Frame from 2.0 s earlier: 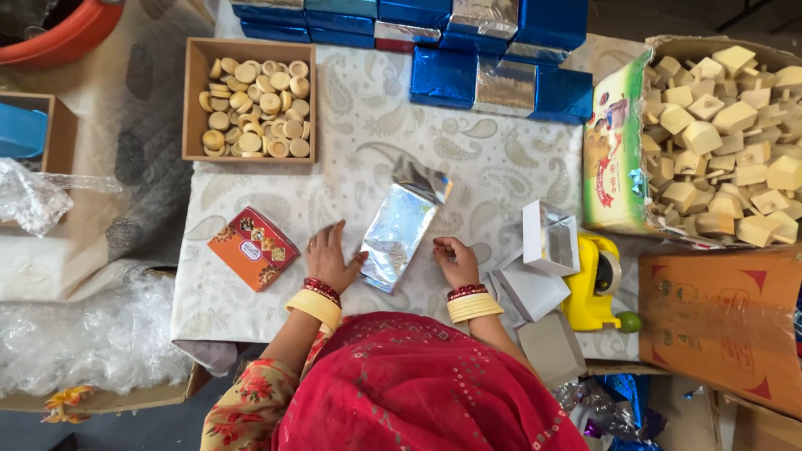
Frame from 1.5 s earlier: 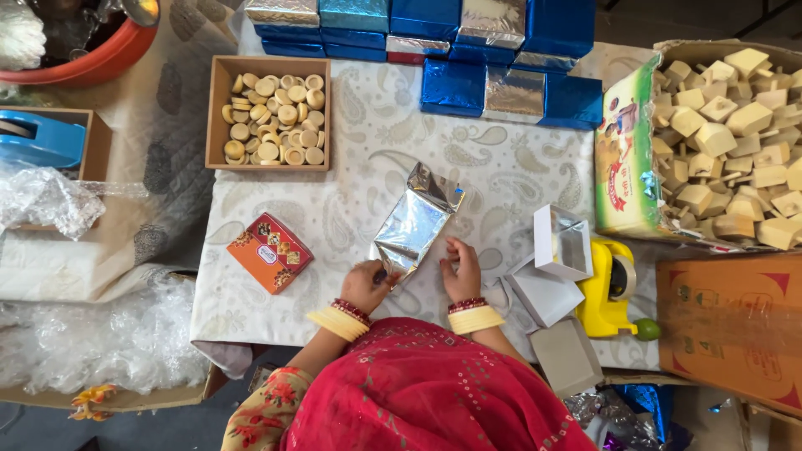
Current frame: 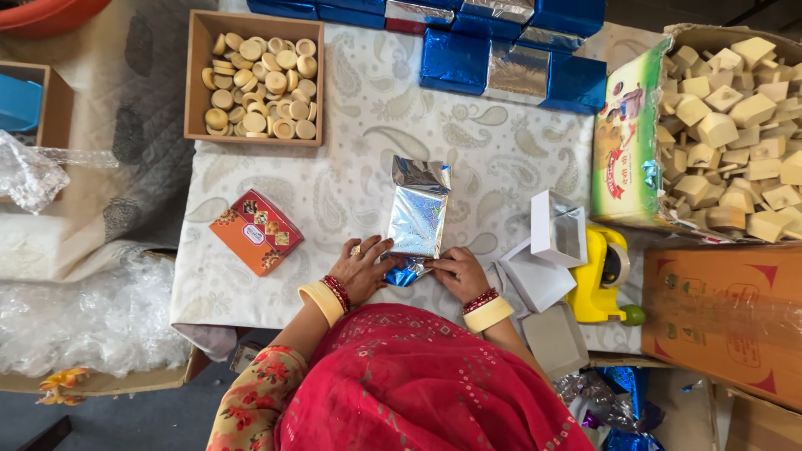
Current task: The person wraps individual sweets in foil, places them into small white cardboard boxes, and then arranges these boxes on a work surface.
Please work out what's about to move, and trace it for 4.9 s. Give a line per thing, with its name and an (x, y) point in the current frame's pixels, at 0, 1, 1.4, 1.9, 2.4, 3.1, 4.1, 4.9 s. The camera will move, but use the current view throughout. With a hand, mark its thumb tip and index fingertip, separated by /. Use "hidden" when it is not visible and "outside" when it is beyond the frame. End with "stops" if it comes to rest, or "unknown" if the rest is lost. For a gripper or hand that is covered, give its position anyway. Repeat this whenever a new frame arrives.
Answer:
small box wrapped in silver foil: (417, 223) (433, 231) (435, 226) (432, 231) (433, 231) (443, 224) (446, 219) (438, 225)
left hand: (384, 288)/(397, 260) (406, 248)/(412, 233) (409, 239)/(415, 229) (420, 257)/(428, 237) (420, 263)/(435, 257) (420, 249)/(444, 227) (418, 253)/(428, 223) (421, 252)/(426, 240)
right hand: (434, 273)/(427, 264) (467, 265)/(460, 257) (468, 274)/(479, 269) (448, 269)/(461, 250) (456, 262)/(468, 247) (451, 249)/(457, 241) (448, 250)/(455, 248) (448, 256)/(454, 250)

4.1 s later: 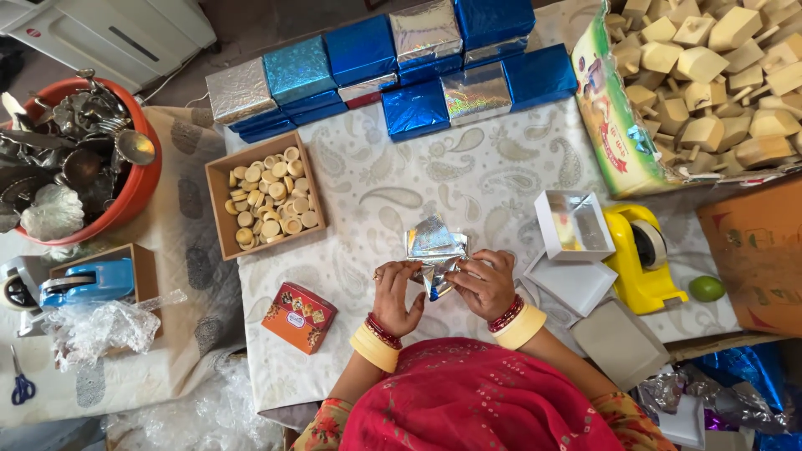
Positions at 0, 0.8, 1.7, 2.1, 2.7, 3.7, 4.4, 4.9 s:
small box wrapped in silver foil: (435, 254) (432, 261) (431, 261) (435, 268) (438, 270) (447, 287) (450, 293) (442, 281)
left hand: (421, 293)/(418, 264) (428, 290)/(427, 279) (434, 290)/(426, 276) (422, 278)/(420, 275) (428, 286)/(424, 286) (438, 314)/(431, 305) (429, 342)/(437, 333) (440, 335)/(442, 320)
right hand: (448, 281)/(452, 278) (448, 288)/(450, 280) (449, 282)/(447, 271) (446, 283)/(445, 269) (445, 282)/(450, 277) (486, 318)/(481, 309) (483, 342)/(471, 331) (466, 335)/(454, 316)

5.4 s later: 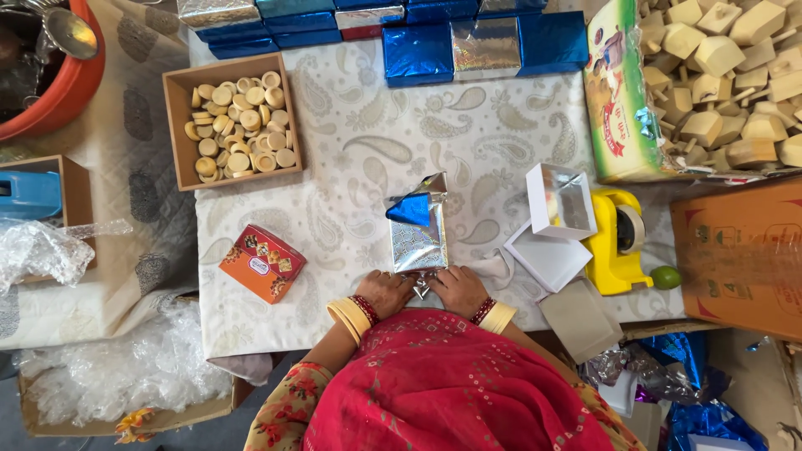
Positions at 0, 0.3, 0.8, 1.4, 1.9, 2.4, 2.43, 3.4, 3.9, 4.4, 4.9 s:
left hand: (412, 295)/(414, 278) (411, 294)/(411, 278) (405, 277)/(404, 270) (410, 275)/(407, 267) (419, 267)/(404, 252) (420, 263)/(403, 248) (420, 262)/(402, 246) (417, 255)/(419, 233) (414, 253)/(411, 231) stops
right hand: (438, 291)/(429, 282) (434, 284)/(427, 277) (434, 276)/(426, 266) (430, 267)/(434, 259) (436, 261)/(438, 256) (434, 261)/(436, 254) (434, 260)/(435, 253) (574, 265)/(586, 253) (635, 276)/(643, 273) (642, 286)/(649, 285) (631, 304)/(656, 298)

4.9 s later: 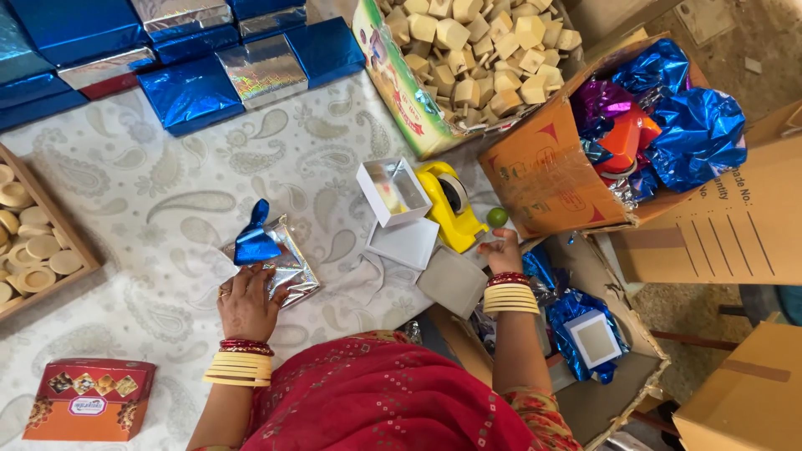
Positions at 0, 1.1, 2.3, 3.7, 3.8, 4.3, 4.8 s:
left hand: (286, 290)/(269, 270) (285, 294)/(267, 272) (277, 290)/(247, 278) (274, 282)/(259, 268) (277, 274)/(265, 265) (221, 278)/(221, 281) (224, 280)/(229, 289)
right hand: (482, 244)/(495, 231) (297, 291)/(270, 267) (308, 258)/(309, 243) (305, 290)/(281, 240) (306, 283)/(287, 235) (332, 266)/(323, 241) (340, 282)/(313, 269)

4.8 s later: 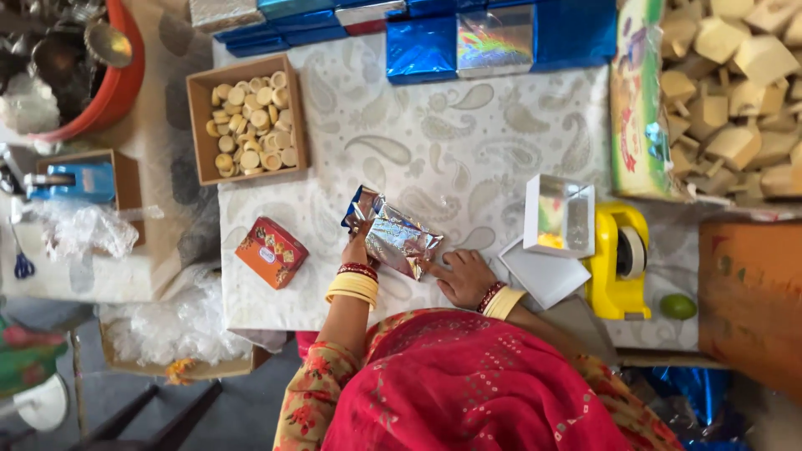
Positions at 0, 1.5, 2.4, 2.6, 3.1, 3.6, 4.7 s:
small box wrapped in silver foil: (399, 241) (423, 245) (424, 230) (427, 227) (432, 236) stops
left hand: (364, 226)/(367, 233) (434, 276)/(432, 257) (410, 264)/(410, 242) (412, 265)/(420, 249) (419, 280)/(410, 260) (417, 273)/(407, 254) (412, 268)/(405, 251)
right hand: (439, 285)/(421, 263) (646, 290)/(652, 288) (629, 326)/(655, 316) (619, 314)/(638, 311) (580, 331)/(597, 328) (464, 242)/(470, 221) (429, 201)/(458, 175)

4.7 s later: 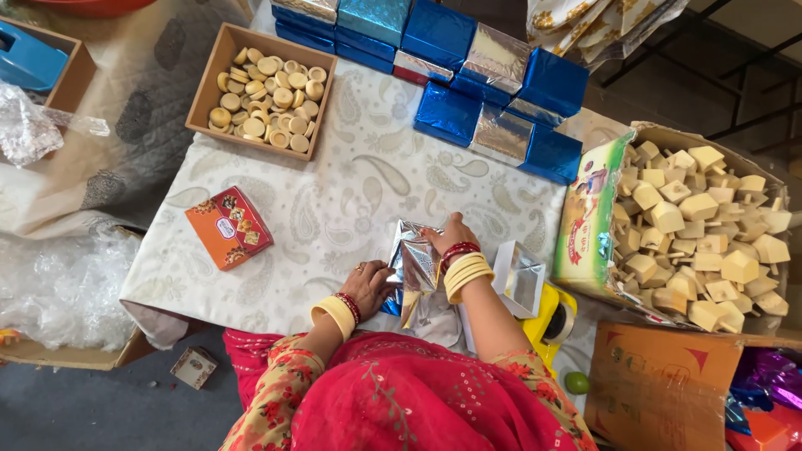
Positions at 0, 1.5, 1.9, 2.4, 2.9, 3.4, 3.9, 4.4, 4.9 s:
small box wrapped in silver foil: (415, 263) (420, 270) (421, 266) (423, 260) (421, 262) (432, 268) (422, 269) (425, 280) (418, 273)
left hand: (391, 289)/(393, 270) (385, 279)/(379, 263) (389, 267)/(385, 262) (397, 282)/(389, 257) (393, 286)/(391, 260) (408, 282)/(388, 262) (396, 272)/(392, 261) (391, 282)/(399, 277) (401, 296)/(382, 280)
right hand: (426, 233)/(456, 221) (504, 319)/(507, 317) (443, 309)/(465, 272) (431, 324)/(427, 310) (422, 322)/(415, 310) (459, 326)/(455, 304) unknown

